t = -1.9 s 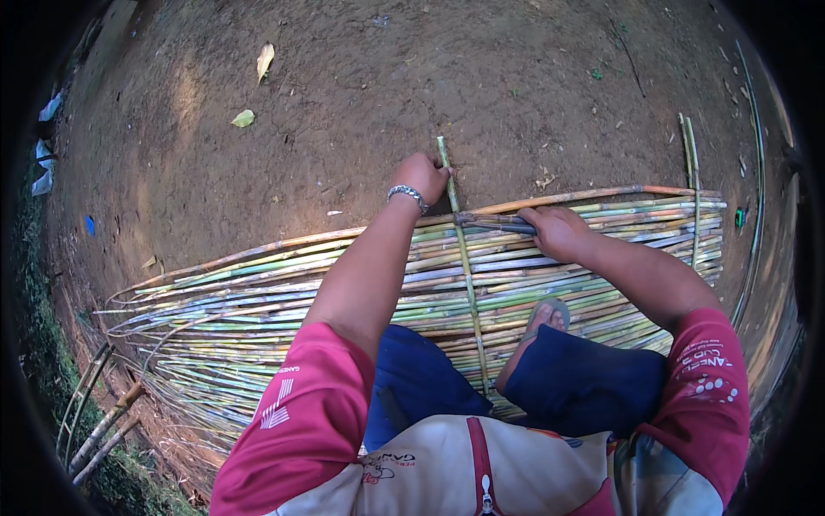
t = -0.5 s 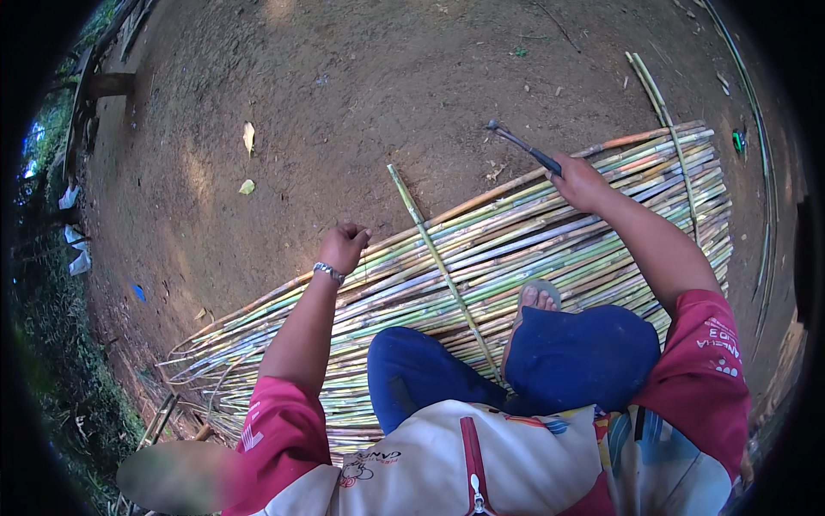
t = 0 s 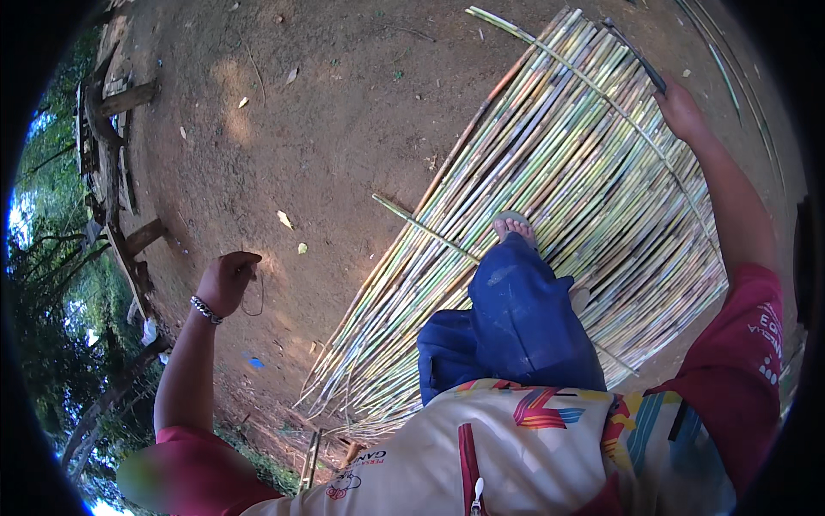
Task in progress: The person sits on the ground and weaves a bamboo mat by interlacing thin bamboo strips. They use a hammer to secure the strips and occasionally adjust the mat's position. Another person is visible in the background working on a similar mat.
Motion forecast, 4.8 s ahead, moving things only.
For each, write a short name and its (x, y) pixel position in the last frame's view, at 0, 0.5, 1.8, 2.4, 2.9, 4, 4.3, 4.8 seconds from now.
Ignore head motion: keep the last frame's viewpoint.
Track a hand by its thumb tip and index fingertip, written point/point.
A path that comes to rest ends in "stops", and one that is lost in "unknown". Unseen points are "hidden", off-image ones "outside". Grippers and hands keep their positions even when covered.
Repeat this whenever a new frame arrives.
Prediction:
metal pincers with dark handles: (635, 55) (610, 399) (277, 416) (192, 394) (152, 346) (117, 360) (110, 360) (107, 356)
thin tie wire: (254, 292) hidden hidden hidden hidden (135, 383) (128, 390) (135, 373)
left hand: (257, 273)/(261, 267) (248, 386)/(258, 378) (208, 315)/(221, 285) (205, 395)/(217, 393) (155, 361)/(173, 358) (124, 376)/(124, 370) (111, 374)/(113, 369) (116, 369)/(117, 367)
right hand: (653, 94)/(657, 88) (602, 412)/(597, 414) (258, 411)/(264, 411) (178, 401)/(193, 409) (167, 360)/(176, 358) (139, 394)/(138, 385) (133, 406)/(132, 398) (150, 383)/(153, 377)

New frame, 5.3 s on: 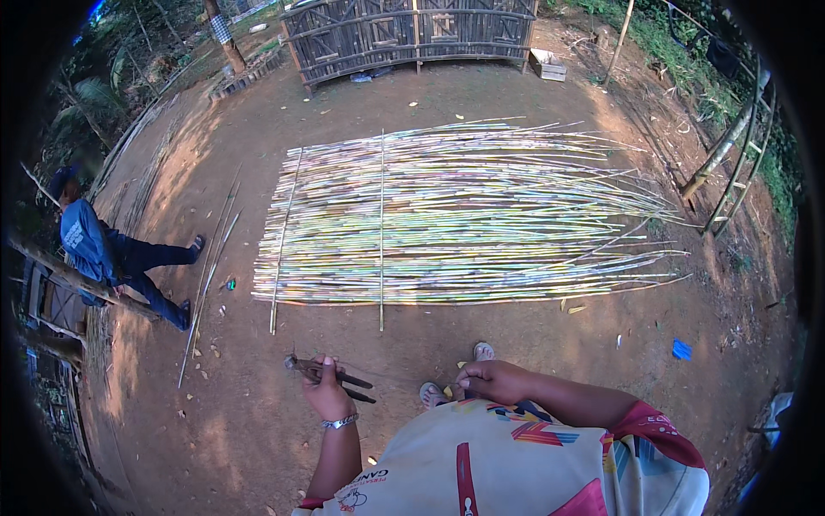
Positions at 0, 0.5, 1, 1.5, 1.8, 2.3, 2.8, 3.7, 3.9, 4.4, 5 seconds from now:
metal pincers with dark handles: (326, 374) (332, 388) (359, 400) (417, 411) (373, 446) (398, 485) (396, 475) (412, 470) (414, 459) (502, 413) (471, 438)
thin tie wire: (393, 375) (401, 392) (409, 385) (443, 408) (421, 433) (393, 463) (372, 483) (381, 479) (381, 486) (526, 406) (507, 418)
left hand: (329, 359)/(322, 357) (345, 382)/(335, 379) (357, 381)/(351, 363) (426, 397)/(422, 388) (379, 452)/(379, 446) (403, 493)/(401, 490) (401, 483)/(399, 479) (418, 475)/(413, 471) (419, 463)/(416, 458) (521, 408)/(518, 405) (478, 421)/(475, 418)
right hand: (463, 383)/(459, 385) (483, 390)/(479, 391) (465, 390)/(460, 391) (539, 407)/(533, 383) (688, 462)/(703, 455) unknown

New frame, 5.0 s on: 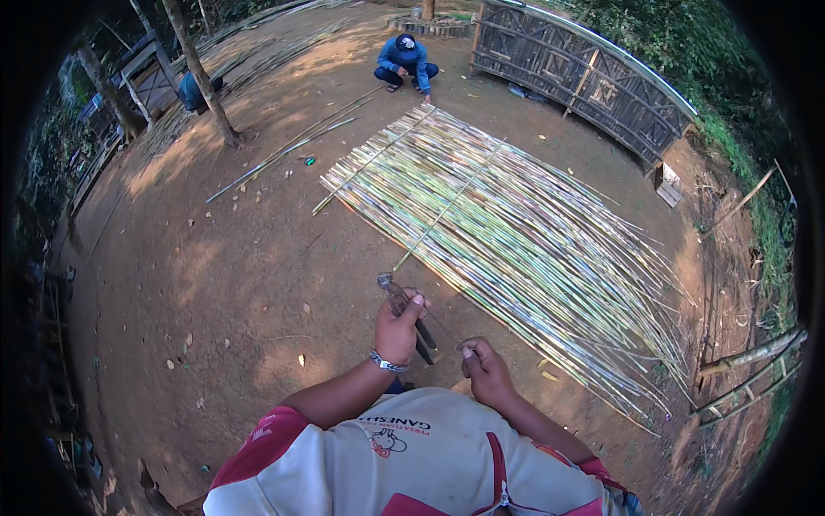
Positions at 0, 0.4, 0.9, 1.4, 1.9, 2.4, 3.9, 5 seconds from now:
metal pincers with dark handles: (405, 311) (398, 312) (374, 307) (373, 306) (365, 308) (362, 306) (160, 313) (162, 198)
thin tie wire: (441, 324) (440, 329) (430, 364) (429, 356) (424, 363) (428, 347) (192, 293) (199, 175)
left hand: (420, 299)/(420, 298) (414, 299)/(413, 296) (382, 286)/(382, 285) (380, 284)/(381, 286) (373, 288)/(374, 288) (372, 287)/(372, 287) (146, 301)/(150, 302) (157, 188)/(159, 190)
right hand: (465, 351)/(461, 352) (462, 354)/(459, 354) (467, 364)/(462, 362) (471, 375)/(463, 373) (469, 383)/(458, 378) (481, 370)/(478, 362) (214, 286)/(219, 289) (227, 164)/(227, 172)

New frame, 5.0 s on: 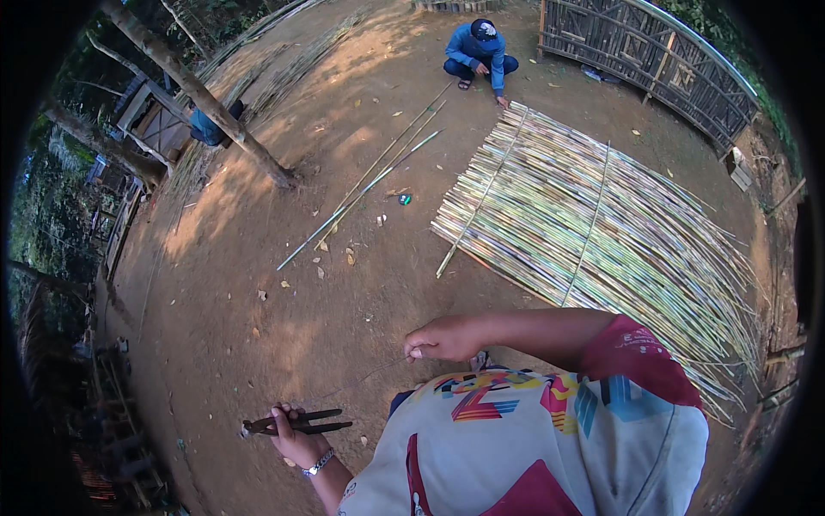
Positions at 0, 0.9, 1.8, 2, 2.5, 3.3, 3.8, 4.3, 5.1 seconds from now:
metal pincers with dark handles: (294, 423) (225, 261) (235, 203) (240, 188) (258, 190) (305, 223) (308, 225) (309, 228) (271, 181)
thin tie wire: (355, 378) (264, 258) (269, 167) (260, 174) hidden hidden hidden hidden hidden
pair of yellow-green bamboo sticks: (380, 164) (380, 164) (380, 164) (380, 164) (380, 164) (380, 164) (380, 160) (372, 160) (322, 142)
left hand: (273, 409)/(277, 407) (224, 249)/(224, 251) (233, 192)/(238, 196) (246, 179)/(249, 181) (258, 189)/(258, 193) (310, 219)/(306, 225) (312, 223)/(311, 227) (312, 226)/(312, 229) (272, 180)/(271, 182)
right hand: (415, 357)/(412, 361) (311, 266)/(318, 270) (286, 166)/(285, 172) (274, 172)/(273, 178) (296, 179)/(299, 181) (383, 182)/(389, 180) (383, 171)/(390, 171) (373, 171)/(377, 171) (313, 161)/(315, 164)

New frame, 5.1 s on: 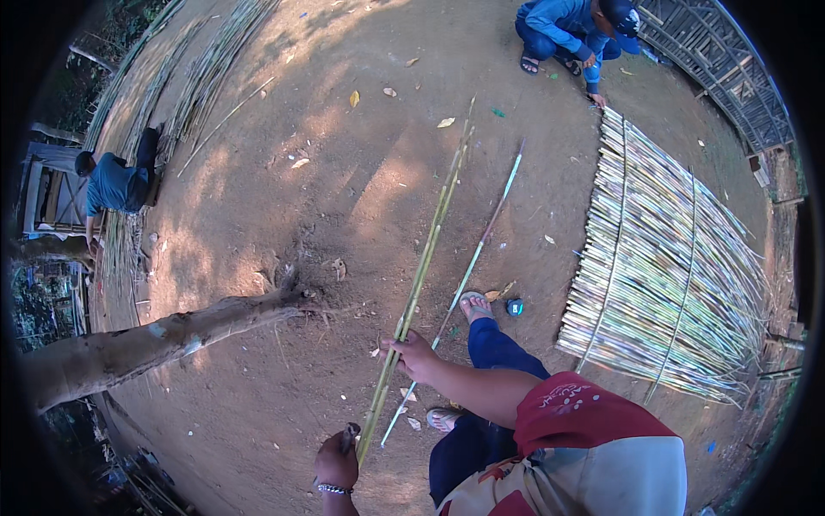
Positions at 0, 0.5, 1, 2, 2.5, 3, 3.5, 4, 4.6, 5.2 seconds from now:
metal pincers with dark handles: (348, 440) (374, 513) outside hidden hidden hidden hidden (550, 461) (658, 448) (543, 509)
pair of yellow-green bamboo sticks: (411, 310) (412, 423) (387, 427) (502, 509) outside outside outside (690, 506) (726, 488) (707, 488)
left hand: (353, 442)/(348, 438) outside outside outside outside unknown
right hand: (391, 340)/(393, 337) (393, 432)/(399, 425) (385, 415)/(393, 413) (493, 510)/(497, 490) (595, 515)/(601, 510) outside outside outside outside (660, 512)/(662, 507)

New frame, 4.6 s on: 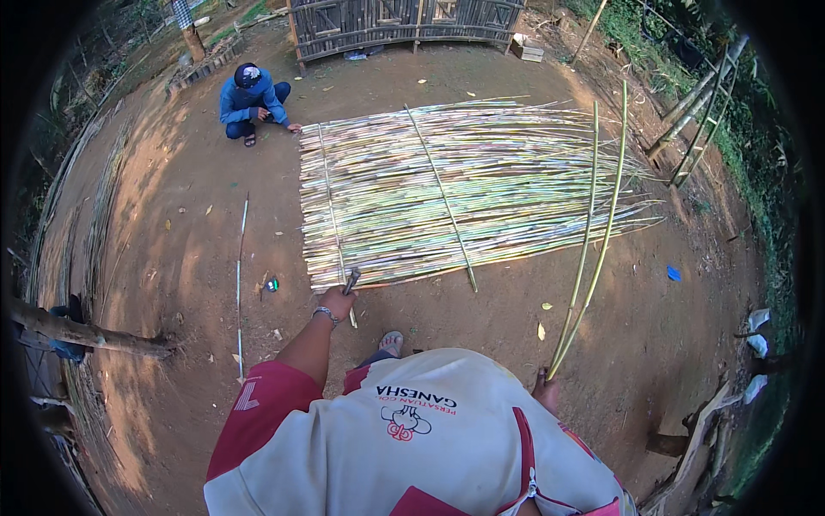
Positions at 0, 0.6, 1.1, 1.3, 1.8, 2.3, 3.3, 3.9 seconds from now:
metal pincers with dark handles: (351, 283) (336, 414) (333, 421) (334, 428) (355, 392) (348, 363) (387, 130) (362, 137)
pair of yellow-green bamboo sticks: (596, 245) (572, 276) (551, 237) (565, 242) (549, 250) (533, 223) (492, 139) (479, 55)
left hand: (356, 297)/(349, 301) (344, 424)/(338, 430) (343, 430)/(340, 436) (344, 437)/(337, 442) (364, 402)/(356, 410) (359, 373)/(354, 378) (394, 130)/(389, 138) (368, 138)/(366, 144)
right hand: (545, 369)/(546, 371) (554, 358)/(557, 354) (539, 350)/(540, 348) (549, 349)/(552, 345) (549, 377)/(551, 374) (538, 339)/(538, 338) (516, 184)/(519, 190) (497, 88)/(500, 91)

